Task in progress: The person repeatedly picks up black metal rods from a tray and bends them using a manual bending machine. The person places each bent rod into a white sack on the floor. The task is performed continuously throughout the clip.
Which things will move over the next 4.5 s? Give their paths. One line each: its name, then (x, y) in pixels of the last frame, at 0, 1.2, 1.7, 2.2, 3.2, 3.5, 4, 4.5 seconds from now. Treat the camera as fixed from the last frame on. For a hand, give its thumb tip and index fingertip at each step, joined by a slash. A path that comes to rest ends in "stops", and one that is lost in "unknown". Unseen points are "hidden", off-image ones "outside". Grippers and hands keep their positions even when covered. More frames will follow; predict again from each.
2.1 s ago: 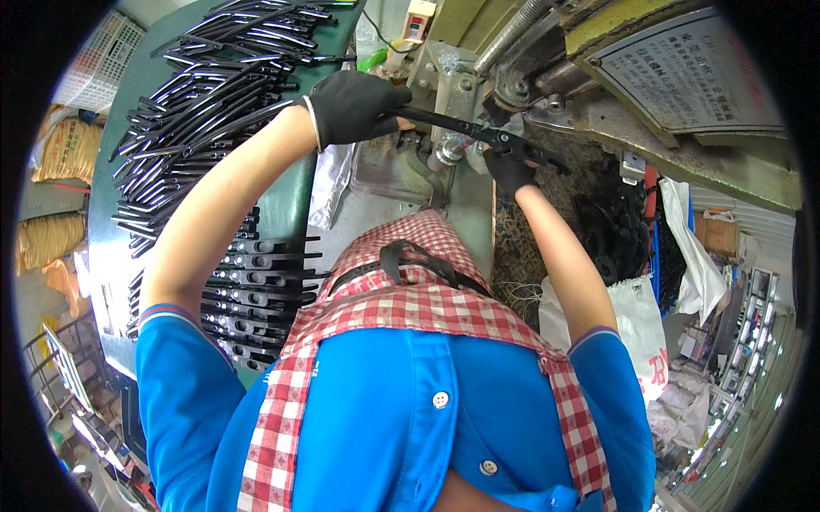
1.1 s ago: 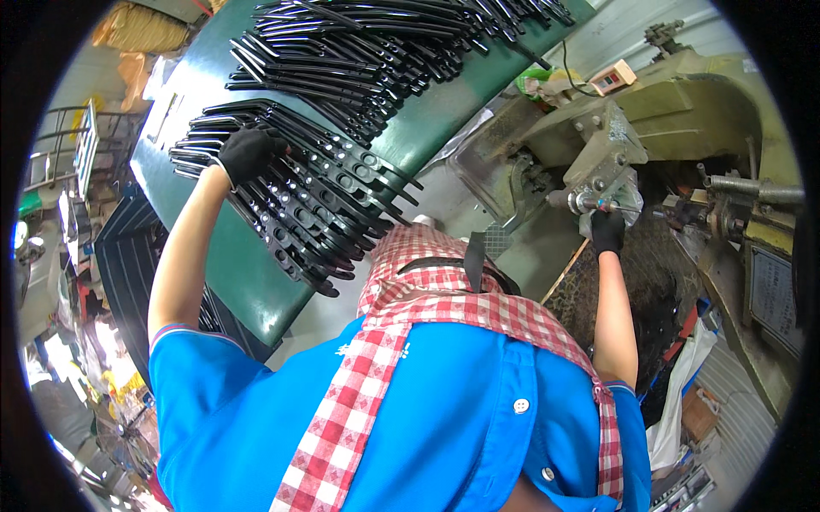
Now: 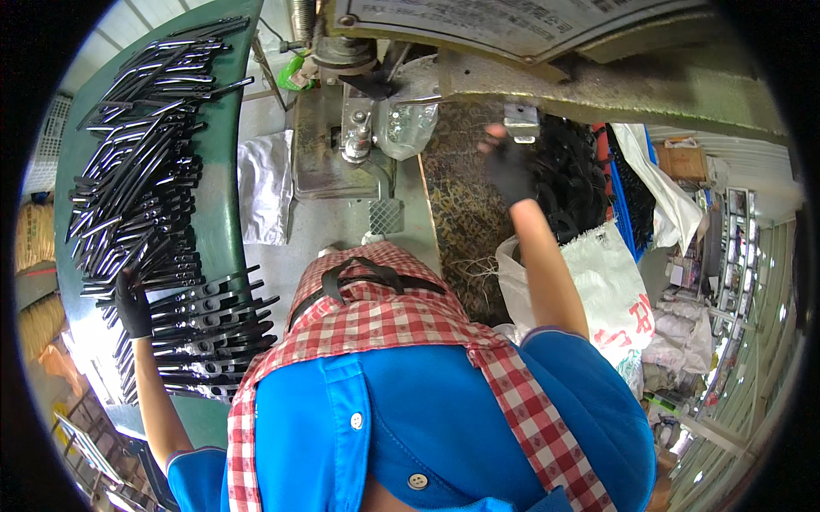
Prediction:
bent black metal rod: hidden (251, 200) (259, 192) (253, 144) (221, 157) (219, 155) (139, 338) (139, 340)
black plastic bracket: hidden (422, 152) (412, 142) (398, 110) (402, 130) (385, 107) (247, 283) (220, 286)
left hand: (136, 282)/(127, 268) (310, 197)/(277, 194) (319, 188)/(291, 185) (310, 140)/(286, 132) (298, 146)/(285, 131) (312, 132)/(327, 101) (172, 313)/(174, 304) (167, 307)/(165, 307)
right hand: (478, 146)/(484, 132) (499, 111)/(502, 142) (486, 95)/(487, 122) (498, 69)/(481, 85) (405, 130)/(399, 127) (398, 116)/(408, 112) (399, 124)/(405, 120) (413, 91)/(409, 91)

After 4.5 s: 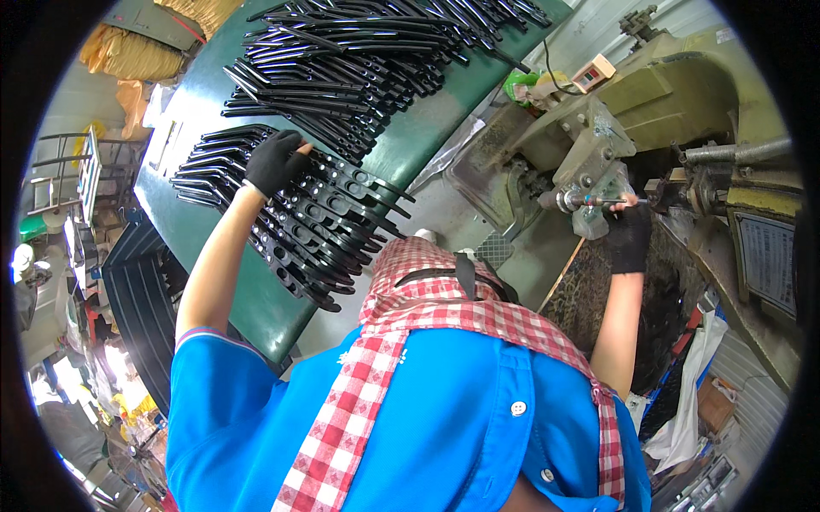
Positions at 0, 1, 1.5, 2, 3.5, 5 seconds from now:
bent black metal rod: (269, 143) hidden hidden hidden (333, 165) (333, 165)
black plastic bracket: (361, 179) hidden hidden hidden (359, 205) (359, 205)
bent black metal rod: hidden hidden hidden hidden (504, 168) (542, 128)
black plastic bracket: hidden hidden hidden hidden (610, 252) (616, 226)
left hand: (309, 147)/(303, 146) (291, 138)/(309, 113) (305, 120)/(316, 110) (310, 103)/(323, 91) (531, 206)/(523, 185) (571, 182)/(568, 162)
right hand: (625, 199)/(622, 196) (649, 287)/(651, 284) (672, 327)/(677, 332) (640, 306)/(648, 308) (633, 250)/(625, 243) (632, 229)/(617, 238)

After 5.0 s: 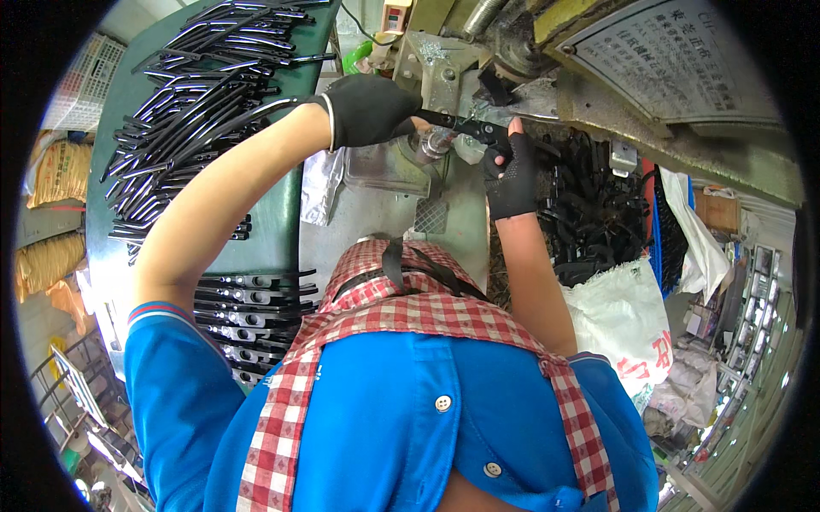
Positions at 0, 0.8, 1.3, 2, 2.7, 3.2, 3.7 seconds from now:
bent black metal rod: (352, 106) (321, 109) (278, 187) (206, 269) (206, 269) (206, 269) hidden
black plastic bracket: (492, 134) (489, 129) (460, 162) (263, 265) stops
bent black metal rod: hidden hidden hidden hidden (170, 230) (241, 175) (327, 178)
left hand: (419, 129)/(405, 112) (381, 120)/(367, 100) (361, 177)/(382, 151) (191, 246)/(181, 229) (169, 219)/(165, 209) (273, 174)/(275, 151) (376, 181)/(359, 169)
right hand: (516, 122)/(507, 141) (474, 118)/(479, 119) (466, 129)/(473, 120) (490, 107)/(489, 106) (464, 125)/(469, 122) (594, 178)/(600, 194) (505, 192)/(492, 177)

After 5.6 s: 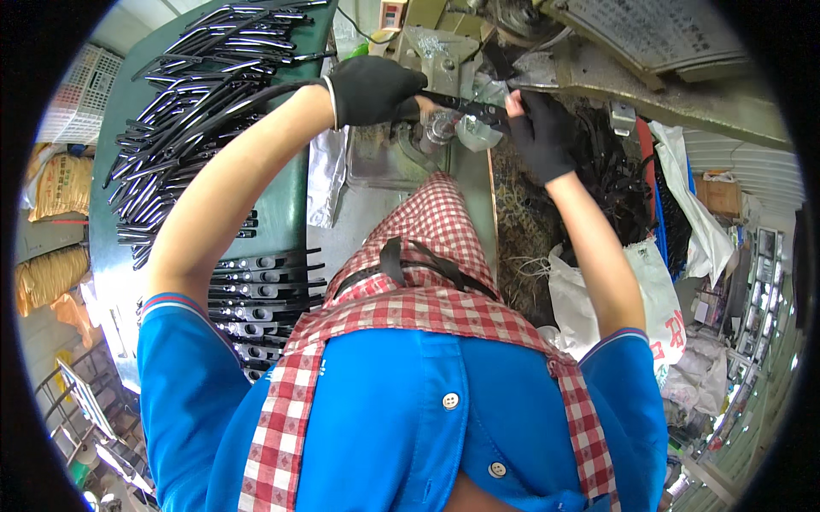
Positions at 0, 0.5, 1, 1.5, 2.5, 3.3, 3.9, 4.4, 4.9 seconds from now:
bent black metal rod: (352, 87) (332, 91) (319, 117) (201, 262) (218, 252) hidden hidden hidden hidden
black plastic bracket: (493, 116) (492, 115) (501, 105) (278, 250) stops
bent black metal rod: hidden hidden hidden hidden (208, 203) (347, 143) (343, 135) (356, 92) (353, 86)
black plastic bracket: hidden hidden hidden hidden hidden (518, 142) (496, 137) (498, 108) (500, 101)
left hand: (425, 108)/(406, 94) (387, 106)/(383, 88) (381, 129)/(393, 105) (221, 259)/(220, 245) (213, 210)/(224, 187) (391, 152)/(374, 141) (395, 147)/(363, 137) (404, 103)/(376, 95) (409, 97)/(389, 85)
right hand: (506, 102)/(513, 103) (471, 127)/(475, 123) (471, 116)/(478, 110) (503, 90)/(500, 83) (589, 176)/(591, 159) (546, 124)/(538, 127) (516, 120)/(516, 140) (522, 100)/(525, 119) (521, 90)/(515, 95)

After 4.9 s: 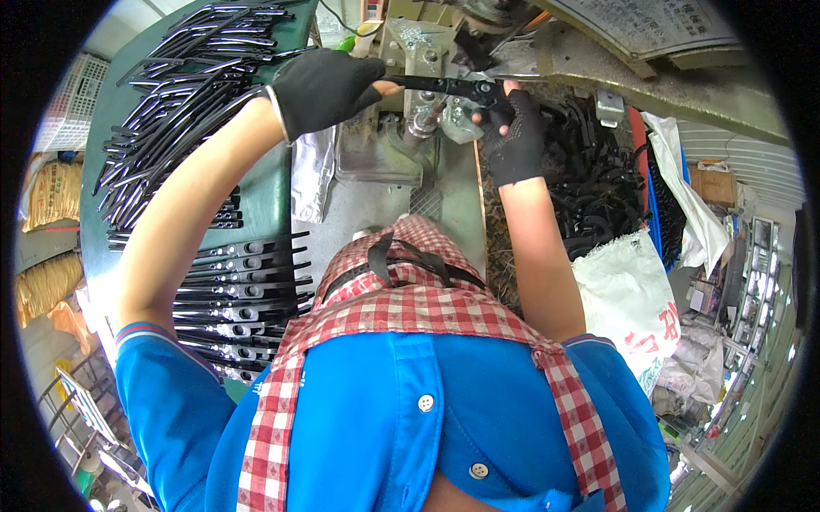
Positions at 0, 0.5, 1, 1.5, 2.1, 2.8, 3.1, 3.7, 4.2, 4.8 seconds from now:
bent black metal rod: (333, 81) (333, 77) (335, 83) (320, 85) (181, 267) (207, 250) (207, 250) hidden hidden hidden
black plastic bracket: (487, 92) (486, 94) (493, 113) (478, 94) (262, 249) (255, 248) (255, 248) hidden hidden hidden
bent black metal rod: hidden hidden hidden hidden hidden (169, 234) (210, 212) (327, 147) (322, 142) (305, 126)
black plastic bracket: hidden hidden hidden hidden hidden hidden hidden (512, 127) (483, 133) (475, 136)
left hand: (390, 91)/(371, 79) (394, 95)/(371, 83) (376, 101)/(376, 80) (373, 101)/(385, 79) (211, 275)/(211, 267) (180, 240)/(175, 225) (230, 210)/(228, 190) (365, 154)/(356, 138) (371, 149)/(339, 146) (375, 127)/(329, 140)
right hand: (508, 81)/(502, 86) (503, 86)/(495, 91) (489, 127)/(473, 120) (439, 116)/(444, 108) (477, 97)/(477, 96) (483, 127)/(488, 116) (548, 147)/(554, 136) (539, 124)/(535, 116) (496, 121)/(500, 136) (491, 128)/(468, 153)

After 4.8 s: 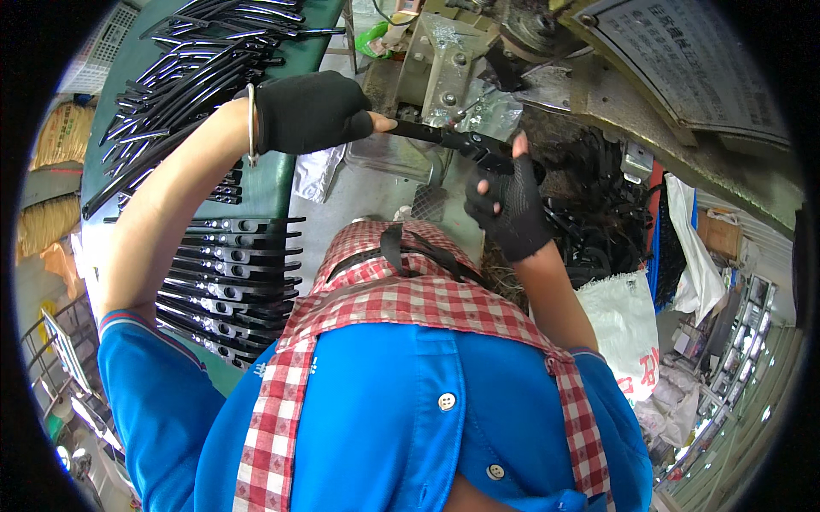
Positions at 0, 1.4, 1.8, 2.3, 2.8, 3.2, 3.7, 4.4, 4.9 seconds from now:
bent black metal rod: (314, 115) (174, 260) (181, 296) (233, 252) (284, 185) (299, 171) (354, 128) (321, 154) (318, 145)
black plastic bracket: (489, 151) (481, 234) hidden hidden hidden hidden hidden hidden hidden
black plastic bracket: hidden hidden hidden hidden hidden hidden (566, 163) (508, 174) (495, 172)
left hand: (386, 127)/(338, 132) (227, 264)/(208, 262) (256, 314)/(250, 301) (270, 264)/(245, 253) (328, 203)/(300, 186) (337, 184)/(317, 165) (394, 150)/(356, 137) (358, 170)/(321, 161) (361, 162)/(326, 148)
right hand: (507, 145)/(479, 167) (497, 253)/(489, 237) (159, 375)/(57, 291) (421, 181)/(419, 171) (554, 171)/(555, 158) (593, 159)/(596, 151) (648, 188)/(639, 181) (521, 195)/(539, 152) (492, 196)/(510, 179)

